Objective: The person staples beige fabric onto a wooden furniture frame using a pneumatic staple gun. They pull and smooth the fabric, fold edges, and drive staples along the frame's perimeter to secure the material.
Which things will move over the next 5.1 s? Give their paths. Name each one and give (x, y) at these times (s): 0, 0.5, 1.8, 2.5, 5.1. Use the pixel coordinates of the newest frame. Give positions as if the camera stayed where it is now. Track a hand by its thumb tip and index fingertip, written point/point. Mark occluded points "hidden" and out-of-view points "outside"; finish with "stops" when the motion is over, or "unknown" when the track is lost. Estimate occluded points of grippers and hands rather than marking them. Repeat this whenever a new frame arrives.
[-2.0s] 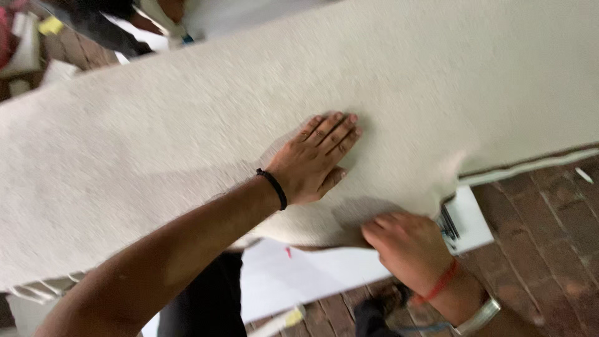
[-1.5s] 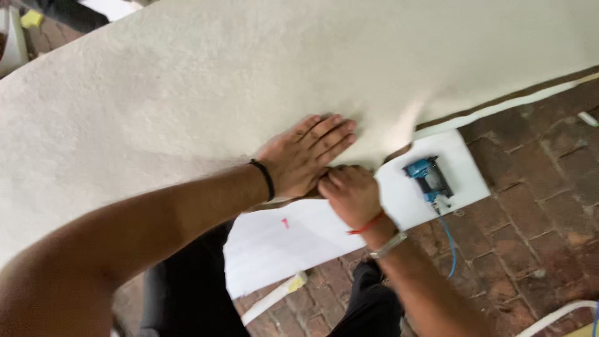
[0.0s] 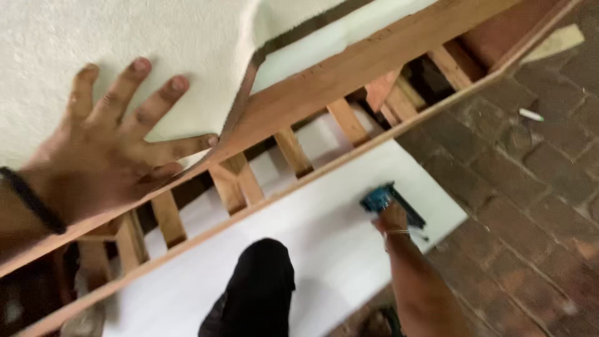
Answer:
blue and black pneumatic staple gun: (389, 204) (336, 187) (360, 158) outside hidden
beige fabric with brown backing: (122, 37) outside outside outside hidden
blue air hose: (384, 290) (330, 286) hidden (282, 125) outside
left hand: (184, 177)/(208, 133) (192, 157)/(230, 111) (188, 179)/(238, 122) (201, 174)/(234, 120) outside/(485, 329)
right hand: (365, 223)/(386, 199) (319, 187)/(329, 191) (345, 192)/(360, 149) (57, 31)/outside outside

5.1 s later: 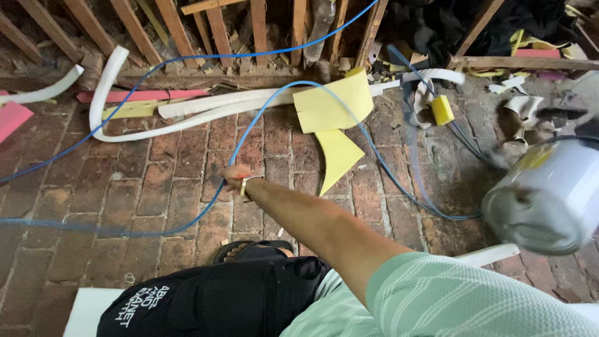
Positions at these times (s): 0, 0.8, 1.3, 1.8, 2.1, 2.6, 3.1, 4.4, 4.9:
blue air hose: (230, 170) outside outside outside outside outside outside outside outside
left hand: (59, 287)/(32, 283) outside unknown
right hand: (212, 173)/(216, 179) outside unknown

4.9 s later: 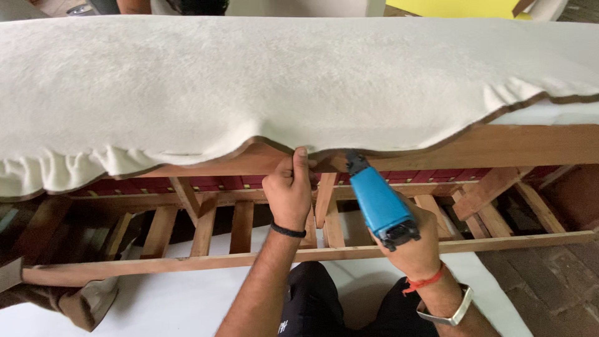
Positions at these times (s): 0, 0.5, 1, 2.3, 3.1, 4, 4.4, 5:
blue and black pneumatic staple gun: (382, 204) (410, 204) (378, 195) (334, 193) (319, 190) (301, 203) (312, 212) (323, 214)
beige fabric with brown backing: (243, 84) (249, 85) (247, 85) (235, 87) (227, 82) (237, 92) (239, 96) (241, 98)
blue air hose: (431, 254) (453, 257) (475, 260) (424, 247) (406, 257) (390, 267) (376, 265) hidden
left hand: (307, 150)/(309, 169) (347, 151)/(346, 172) (310, 172)/(322, 185) (287, 157)/(292, 183) (263, 139)/(265, 169) (284, 165)/(281, 191) (266, 174)/(279, 194) (271, 186)/(274, 195)
right hand: (368, 216)/(373, 204) (400, 218)/(406, 196) (370, 205)/(380, 181) (333, 209)/(342, 176) (315, 206)/(323, 174) (306, 221)/(316, 189) (313, 223)/(320, 190) (312, 229)/(319, 229)

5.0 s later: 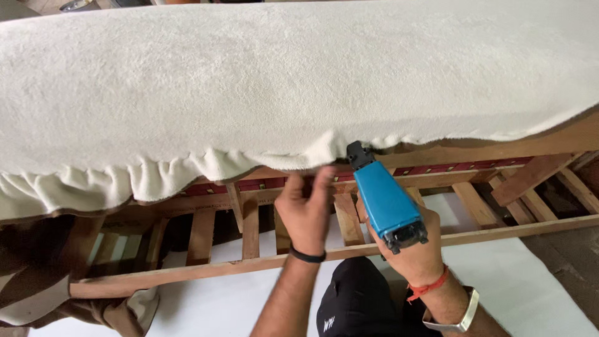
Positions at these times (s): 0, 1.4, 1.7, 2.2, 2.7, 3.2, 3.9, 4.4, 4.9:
blue and black pneumatic staple gun: (387, 200) (357, 211) (388, 208) (416, 213) (480, 224) outside (588, 59) outside outside
beige fabric with brown backing: (290, 84) (279, 86) (279, 86) (285, 87) (287, 86) (287, 86) (287, 86) (287, 86) (292, 150)
blue air hose: hidden (464, 296) (474, 307) hidden hidden hidden hidden hidden hidden
left hand: (325, 175)/(325, 184) (318, 169)/(317, 190) (321, 174)/(325, 191) (318, 177)/(323, 195) (372, 175)/(360, 175) (472, 91)/(433, 50) (441, 98)/(408, 75) (347, 98)/(323, 73) (281, 56)/(263, 68)
right hand: (370, 217)/(378, 216) (352, 224)/(364, 198) (379, 226)/(390, 215) (396, 227)/(409, 214) (453, 240)/(466, 241) outside (580, 85)/(588, 67) (532, 113)/(512, 75) (565, 114)/(555, 84)

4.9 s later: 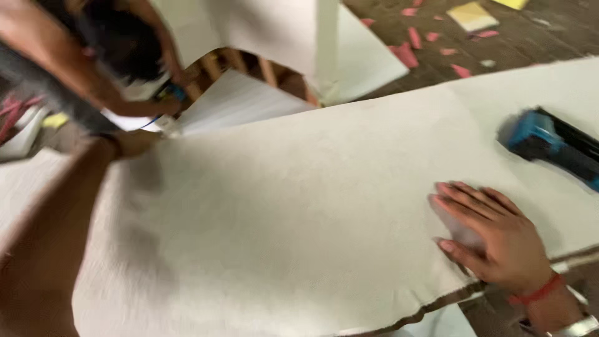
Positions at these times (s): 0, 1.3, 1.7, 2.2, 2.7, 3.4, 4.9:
beige fabric with brown backing: (206, 229) (217, 211) (201, 233) (275, 260) (275, 260) (275, 260) (311, 240)
left hand: (179, 132)/(170, 133) (439, 107)/(400, 95) (429, 119)/(406, 89) (410, 144)/(385, 105) (444, 208)/(399, 155) (459, 212)/(429, 162) (467, 188)/(451, 194)
right hand: (439, 240)/(439, 197) (454, 236)/(444, 202) (465, 220)/(448, 198) (440, 209)/(433, 192) (482, 229)/(496, 181) (507, 201)/(531, 155) (550, 191)/(549, 183)

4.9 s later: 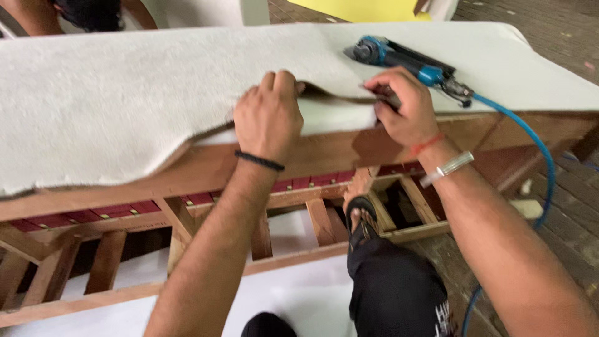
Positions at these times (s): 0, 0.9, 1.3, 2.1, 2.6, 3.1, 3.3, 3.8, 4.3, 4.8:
beige fabric with brown backing: (131, 103) (137, 96) (142, 97) (60, 109) (70, 107) (68, 92) (75, 92) (90, 111) (129, 123) (129, 130)
left hand: (298, 85)/(287, 92) (279, 102)/(275, 105) (280, 132)/(278, 127) (294, 157)/(300, 149) (309, 144)/(305, 144) (319, 155)/(316, 159) (311, 162)/(314, 166) (331, 198)/(333, 196) (275, 148)/(261, 123) (362, 207)/(362, 167)
right hand: (378, 99)/(370, 86) (355, 101)/(353, 86) (353, 136)/(357, 127) (351, 150)/(350, 136) (364, 154)/(350, 147) (373, 157)/(369, 156) (378, 159)/(378, 154) (387, 204)/(388, 202) (393, 212)/(389, 207) (377, 228)/(374, 235)

